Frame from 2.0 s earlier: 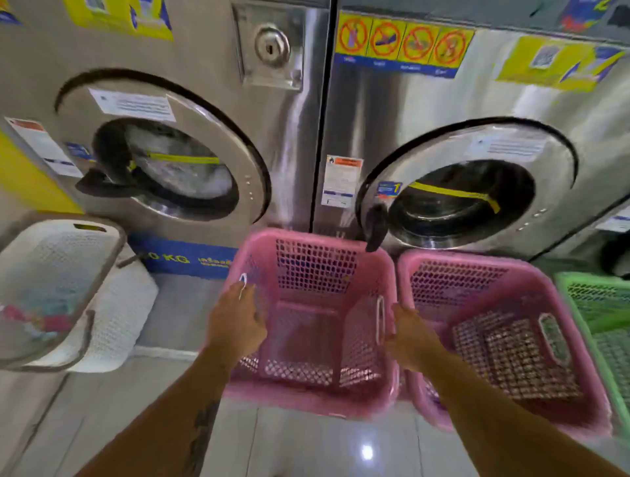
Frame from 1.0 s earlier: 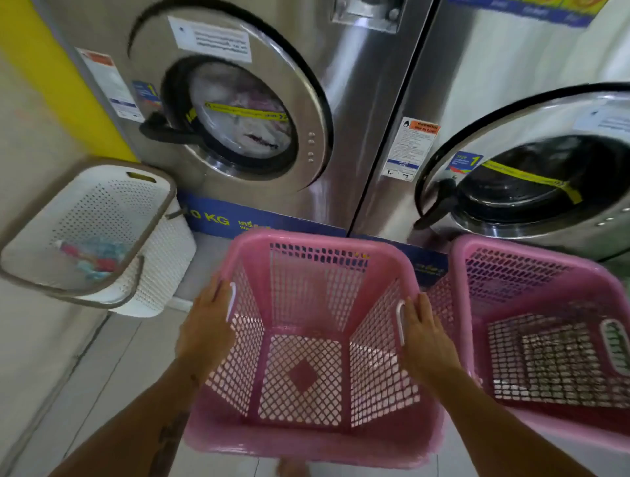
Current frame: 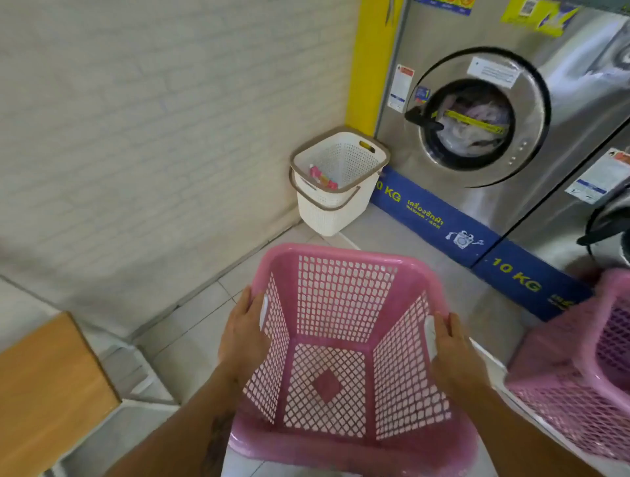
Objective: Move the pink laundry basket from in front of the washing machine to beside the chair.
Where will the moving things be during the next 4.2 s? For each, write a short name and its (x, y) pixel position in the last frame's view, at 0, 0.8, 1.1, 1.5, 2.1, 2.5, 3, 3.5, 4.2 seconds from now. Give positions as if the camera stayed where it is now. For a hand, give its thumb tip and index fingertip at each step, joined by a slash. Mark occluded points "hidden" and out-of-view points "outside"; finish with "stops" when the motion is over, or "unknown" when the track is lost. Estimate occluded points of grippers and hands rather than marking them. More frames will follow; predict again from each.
pink laundry basket: (346, 359) (328, 364) (315, 349) stops
pink laundry basket: (581, 374) (581, 374) (581, 374) (581, 374) (581, 374) (581, 374) (564, 387) (527, 400) (484, 451)
left hand: (283, 324)/(269, 287) (272, 348)/(274, 317) (282, 342)/(289, 319) (422, 323)/(427, 296) outside outside (593, 331)/(614, 301) (541, 355)/(539, 316) (444, 417)/(454, 381)
right hand: (439, 364)/(438, 317) (377, 378)/(393, 350) (400, 377)/(422, 354) (585, 425)/(599, 401) outside outside outside outside outside/(616, 472)

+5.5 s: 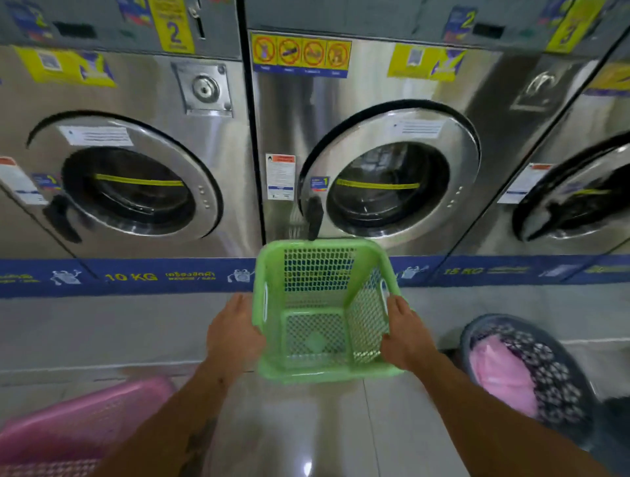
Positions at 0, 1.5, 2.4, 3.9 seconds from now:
green laundry basket: (323, 310) (312, 442) (292, 412) (292, 412)
left hand: (254, 331)/(251, 302) (221, 468)/(219, 422) outside outside
right hand: (389, 339)/(392, 295) (378, 465)/(378, 411) outside/(340, 446) outside

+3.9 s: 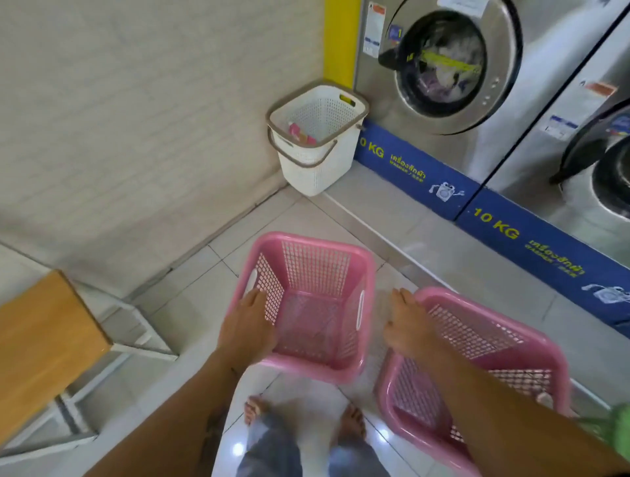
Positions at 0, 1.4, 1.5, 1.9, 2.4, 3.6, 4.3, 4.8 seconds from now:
pink laundry basket: (307, 307) (231, 317) (211, 336) outside outside hidden outside outside
left hand: (277, 319)/(274, 296) (116, 353)/(97, 306) (71, 407)/(49, 352) outside unknown
right hand: (388, 322)/(393, 289) (302, 257)/(285, 209) (280, 264)/(256, 214) (74, 376)/(23, 347) outside outside outside outside

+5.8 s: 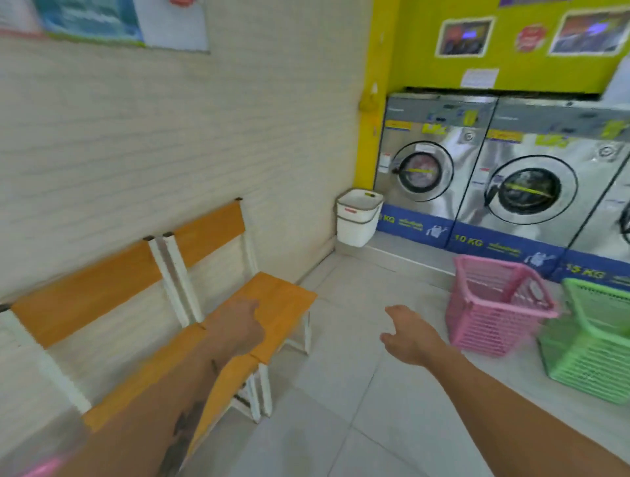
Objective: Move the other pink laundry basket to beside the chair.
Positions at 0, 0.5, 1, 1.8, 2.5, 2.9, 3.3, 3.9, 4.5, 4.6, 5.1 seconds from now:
pink laundry basket: (497, 305) (497, 305) (497, 305) (497, 305) (497, 302) (501, 275) (491, 244) (443, 264) (324, 347) (287, 363) outside
left hand: (252, 323)/(258, 297) (408, 246)/(407, 233) (485, 226)/(486, 224) (499, 236)/(489, 234) (478, 284)/(465, 266) (473, 254)/(462, 240) (467, 231)/(453, 219) (423, 265)/(404, 254) (282, 409)/(238, 394) (233, 439)/(179, 432) outside
right hand: (382, 333)/(389, 305) (518, 276)/(515, 271) (575, 250)/(576, 247) (565, 246)/(564, 244) (539, 292)/(538, 277) (543, 258)/(536, 243) (523, 218)/(509, 205) (447, 225)/(429, 214) (321, 275)/(294, 268) (289, 284)/(262, 277) (132, 359)/(80, 336)

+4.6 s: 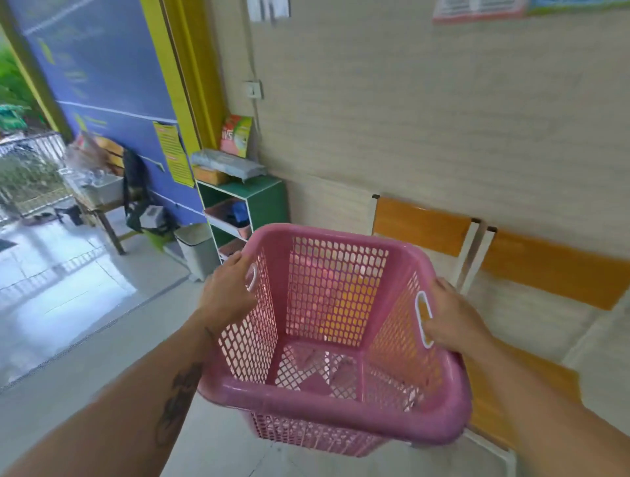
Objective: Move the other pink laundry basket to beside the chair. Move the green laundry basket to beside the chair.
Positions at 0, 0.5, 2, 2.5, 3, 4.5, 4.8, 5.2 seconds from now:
pink laundry basket: (335, 336) (268, 239) (282, 281) (277, 288) stops
left hand: (258, 285)/(258, 253) (210, 218)/(220, 190) (252, 264)/(262, 257) (282, 219)/(291, 219) (360, 254)/(379, 251) unknown
right hand: (431, 325)/(424, 292) (332, 243)/(337, 214) (307, 291)/(324, 275) (318, 245)/(335, 244) (397, 316)/(435, 325) unknown

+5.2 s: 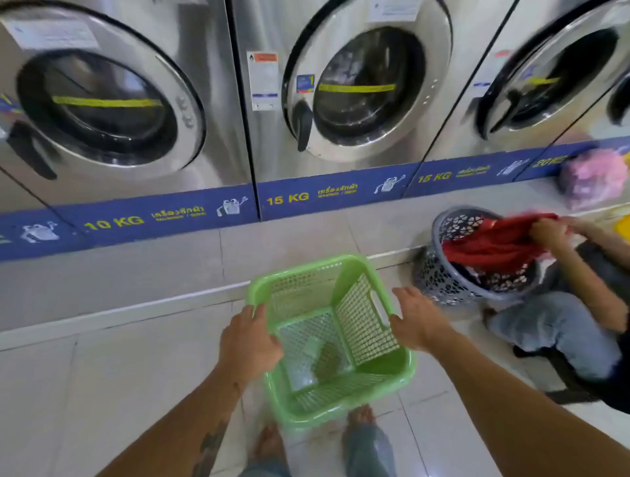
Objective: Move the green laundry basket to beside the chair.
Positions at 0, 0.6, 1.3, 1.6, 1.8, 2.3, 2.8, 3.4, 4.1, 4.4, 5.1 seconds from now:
green laundry basket: (330, 339) (328, 334) (279, 318) (160, 415) outside hidden hidden hidden hidden hidden hidden
left hand: (272, 335)/(263, 305) (277, 367)/(257, 325) (153, 404)/(106, 347) outside unknown
right hand: (391, 315)/(396, 289) (388, 318)/(377, 282) (347, 252)/(321, 204) (232, 274)/(169, 214) (40, 423)/outside unknown

